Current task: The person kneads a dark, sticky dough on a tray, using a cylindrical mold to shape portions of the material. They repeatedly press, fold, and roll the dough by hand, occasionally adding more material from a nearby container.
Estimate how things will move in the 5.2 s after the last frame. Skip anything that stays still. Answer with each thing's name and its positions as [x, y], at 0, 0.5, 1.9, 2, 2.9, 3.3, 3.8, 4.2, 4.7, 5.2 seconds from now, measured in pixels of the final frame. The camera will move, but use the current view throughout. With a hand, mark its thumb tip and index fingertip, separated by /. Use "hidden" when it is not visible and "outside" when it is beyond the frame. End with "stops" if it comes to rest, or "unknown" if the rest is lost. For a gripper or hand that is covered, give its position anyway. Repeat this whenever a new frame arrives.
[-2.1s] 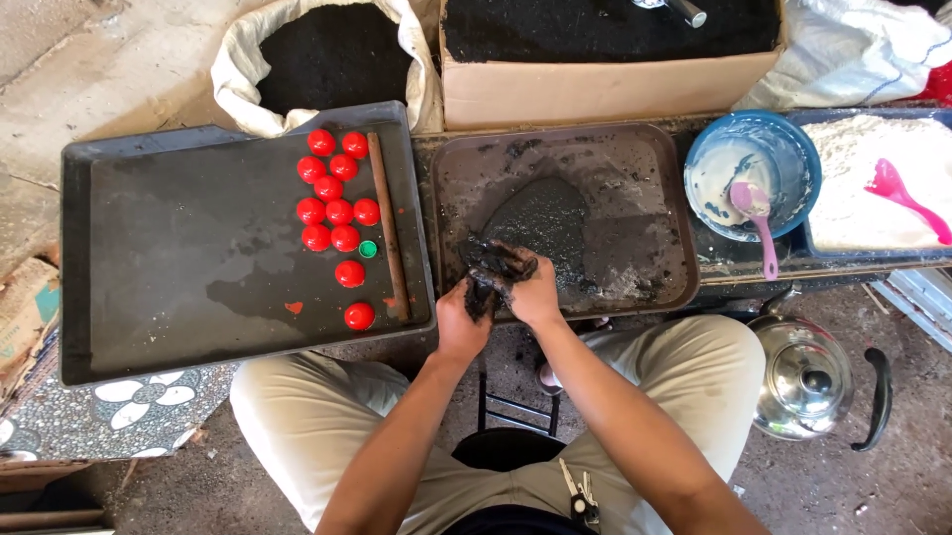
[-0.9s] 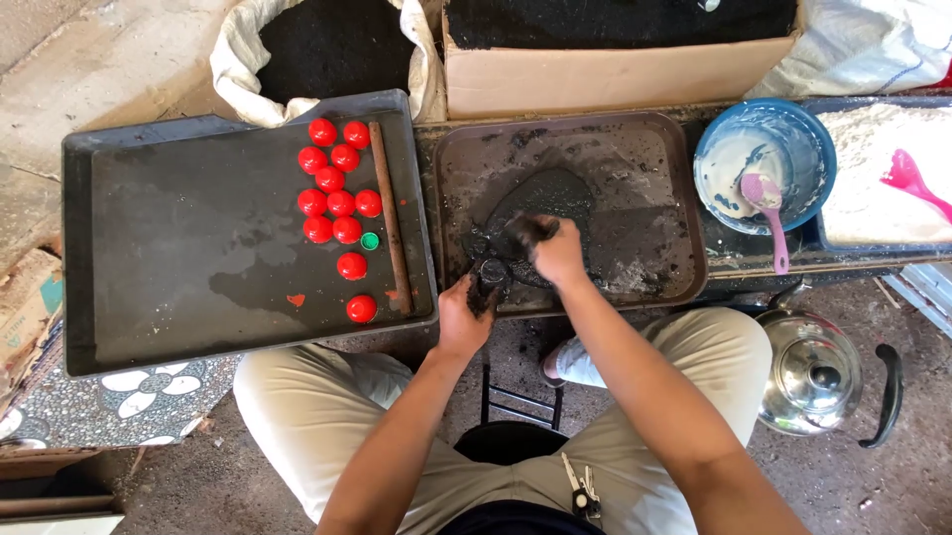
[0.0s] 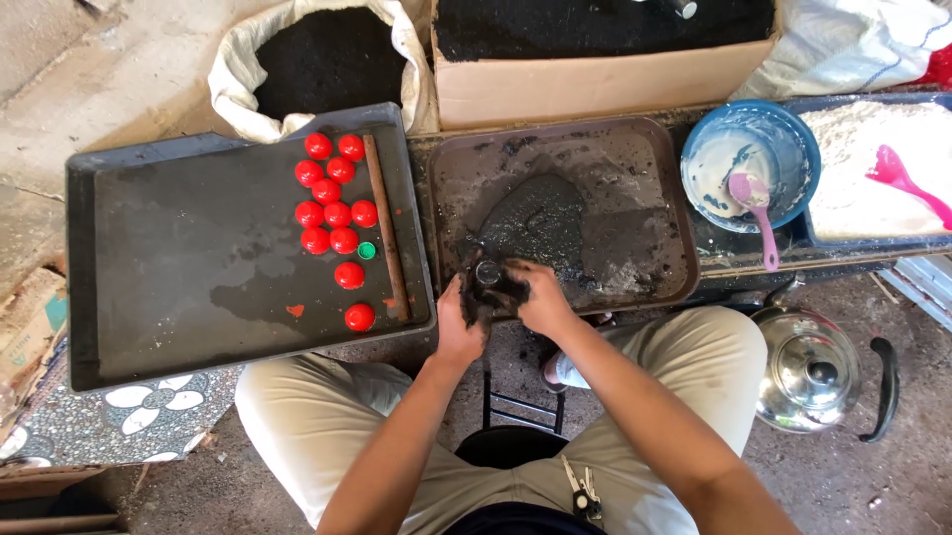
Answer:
metal cylindrical mold: [486, 278] [491, 274] [494, 273] [490, 274] [489, 284] [489, 284] [490, 277] [513, 266] [520, 250] [531, 231]
left hand: [495, 290]/[489, 266] [496, 296]/[470, 280] [503, 302]/[469, 274] [498, 297]/[468, 270] [492, 303]/[472, 274] [494, 300]/[474, 275] [498, 304]/[475, 276] [491, 311]/[467, 288] [487, 319]/[475, 291] [462, 280]/[474, 274]
right hand: [488, 293]/[485, 270] [530, 292]/[527, 269] [510, 280]/[505, 271] [511, 281]/[506, 274] [508, 256]/[512, 281] [523, 267]/[519, 244] [496, 291]/[494, 264] [521, 257]/[525, 239] [523, 240]/[529, 225] [537, 231]/[548, 206]

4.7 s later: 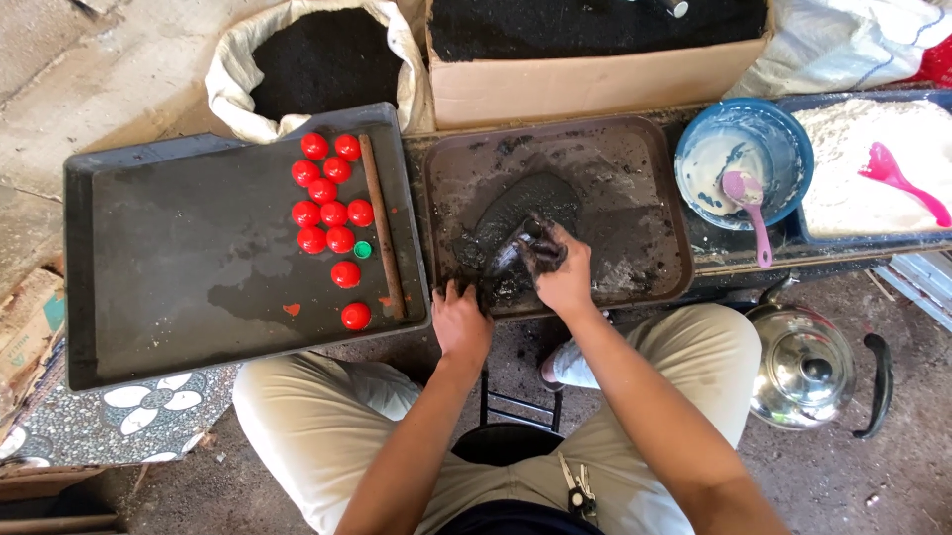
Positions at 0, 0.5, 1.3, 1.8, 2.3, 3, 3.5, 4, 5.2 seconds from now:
metal cylindrical mold: [515, 250] [524, 231] [506, 249] [499, 261] [476, 255] [459, 260] [443, 257] [467, 264] [417, 236]
left hand: [483, 318]/[470, 291] [459, 280]/[470, 274] [494, 287]/[474, 266] [498, 286]/[478, 261] [498, 269]/[478, 260] [475, 280]/[448, 261] [463, 275]/[440, 257] [478, 281]/[465, 265] [447, 247]/[438, 241]
right hand: [518, 239]/[524, 225] [531, 230]/[542, 205] [502, 253]/[500, 225] [496, 267]/[498, 241] [516, 277]/[514, 247] [499, 300]/[485, 258] [504, 249]/[521, 233] [543, 258]/[555, 223] [471, 253]/[465, 242]

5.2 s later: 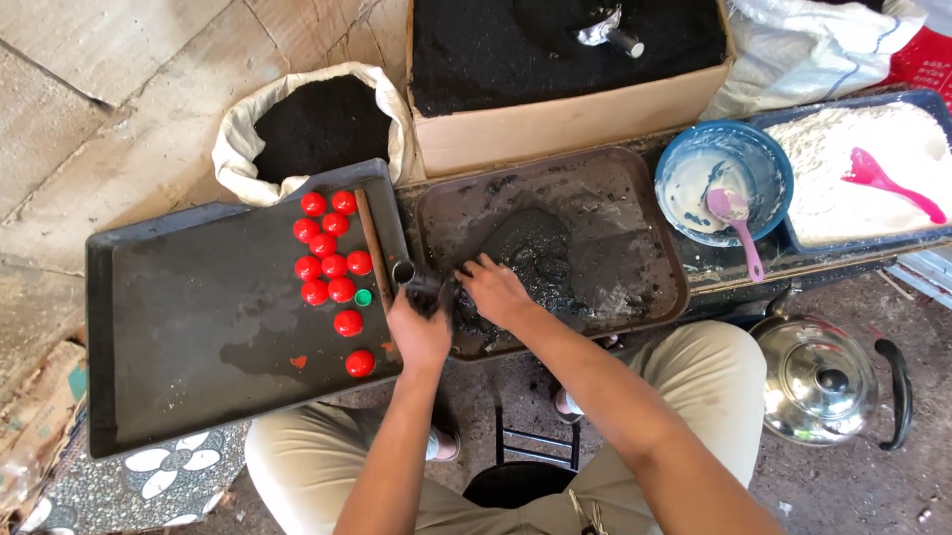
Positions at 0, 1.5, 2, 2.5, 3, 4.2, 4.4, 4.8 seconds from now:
metal cylindrical mold: [412, 279] [444, 262] [446, 233] stops
dark sticky dough: [525, 265] [518, 272] [518, 270] [519, 272] [521, 269] [520, 288] [523, 288] [528, 272]
left hand: [442, 287]/[433, 282] [464, 281]/[439, 265] [456, 257]/[426, 230] [446, 254]/[423, 228] [501, 315]/[474, 282] [528, 359]/[514, 319] [523, 357]/[508, 318] [521, 321]/[516, 277]
right hand: [469, 289]/[463, 279] [569, 254]/[573, 243] [569, 259]/[577, 246] [595, 259]/[597, 258] [547, 284]/[556, 261] [569, 340]/[568, 315] [552, 339]/[557, 314] [553, 302]/[547, 265]

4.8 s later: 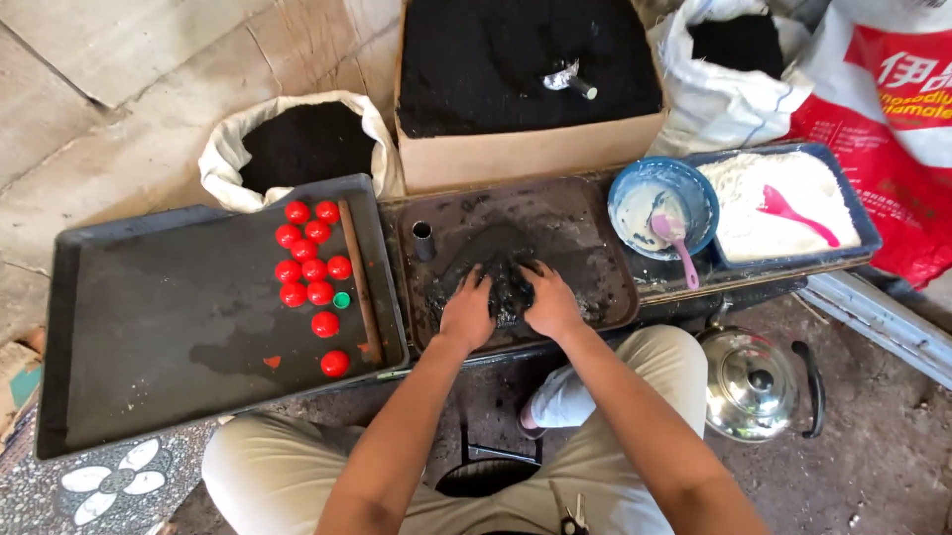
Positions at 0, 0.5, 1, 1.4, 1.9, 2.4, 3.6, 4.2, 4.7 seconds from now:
left hand: [491, 316]/[488, 278] [491, 313]/[488, 294] [492, 290]/[480, 279] [495, 275]/[485, 248] [516, 239]/[502, 218] [511, 226]/[507, 217] [505, 240]/[502, 229] [498, 245]/[497, 236] [462, 274]/[455, 255]
right hand: [521, 300]/[515, 267] [535, 311]/[524, 282] [540, 275]/[538, 268] [589, 145]/[590, 141] [585, 93]/[592, 85] [514, 93]/[520, 64] [503, 66]/[496, 48] [501, 80]/[500, 62] [502, 241]/[500, 226]

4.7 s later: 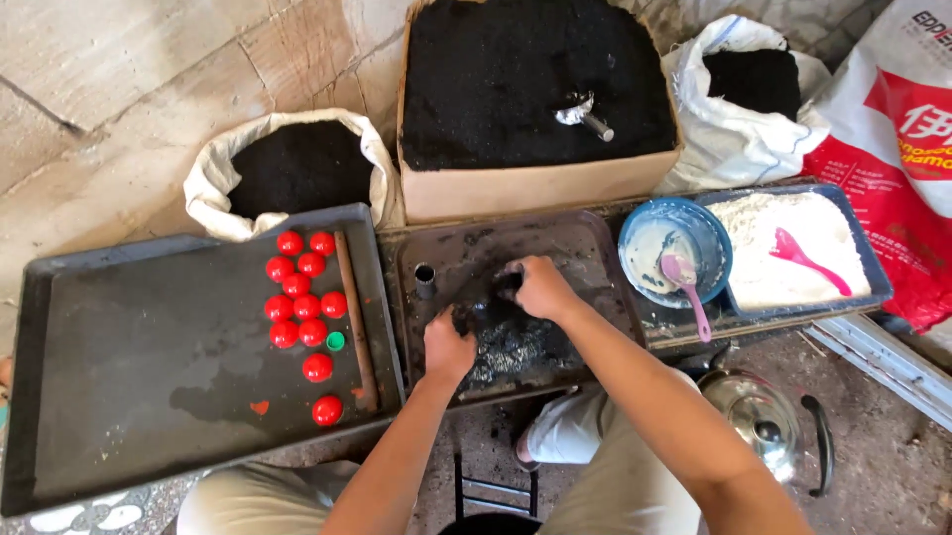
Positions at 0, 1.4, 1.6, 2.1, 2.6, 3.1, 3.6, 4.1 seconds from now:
left hand: [467, 325]/[459, 303] [493, 383]/[497, 341] [480, 381]/[471, 338] [478, 384]/[458, 326] [477, 371]/[464, 323] [474, 361]/[465, 326] [467, 344]/[460, 336] [466, 357]/[456, 316]
right hand: [511, 295]/[509, 277] [519, 344]/[511, 324] [527, 355]/[521, 332] [537, 343]/[525, 276] [535, 335]/[517, 285] [511, 343]/[514, 296] [515, 334]/[510, 307] [522, 307]/[524, 293]

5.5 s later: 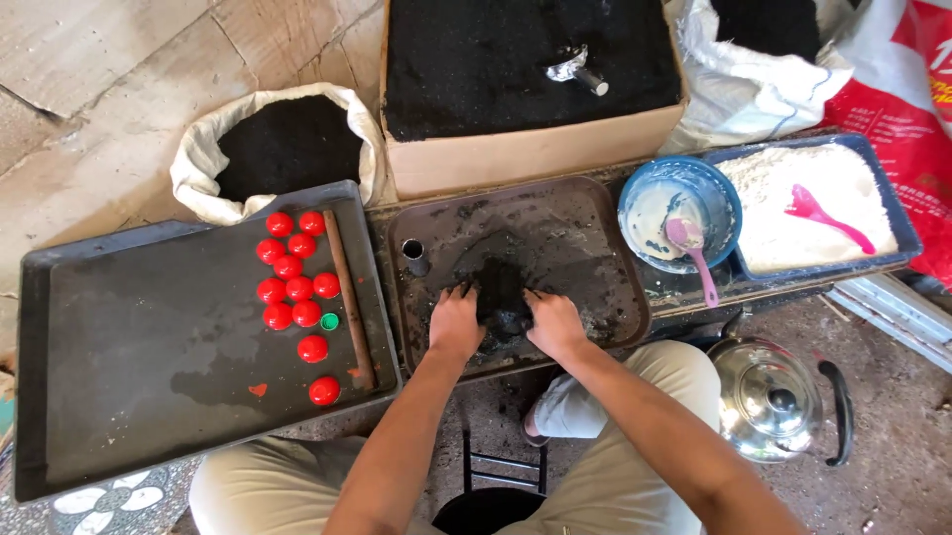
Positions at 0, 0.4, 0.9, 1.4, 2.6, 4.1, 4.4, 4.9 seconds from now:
left hand: [481, 332]/[472, 290] [471, 314]/[462, 285] [497, 334]/[476, 270] [480, 316]/[472, 262] [485, 299]/[476, 283] [496, 357]/[465, 314] [492, 351]/[464, 308] [490, 349]/[466, 306]
right hand: [540, 319]/[526, 294] [541, 294]/[530, 283] [531, 316]/[503, 256] [531, 287]/[492, 251] [511, 278]/[512, 258] [488, 269]/[484, 242] [488, 280]/[487, 252] [512, 312]/[512, 281]

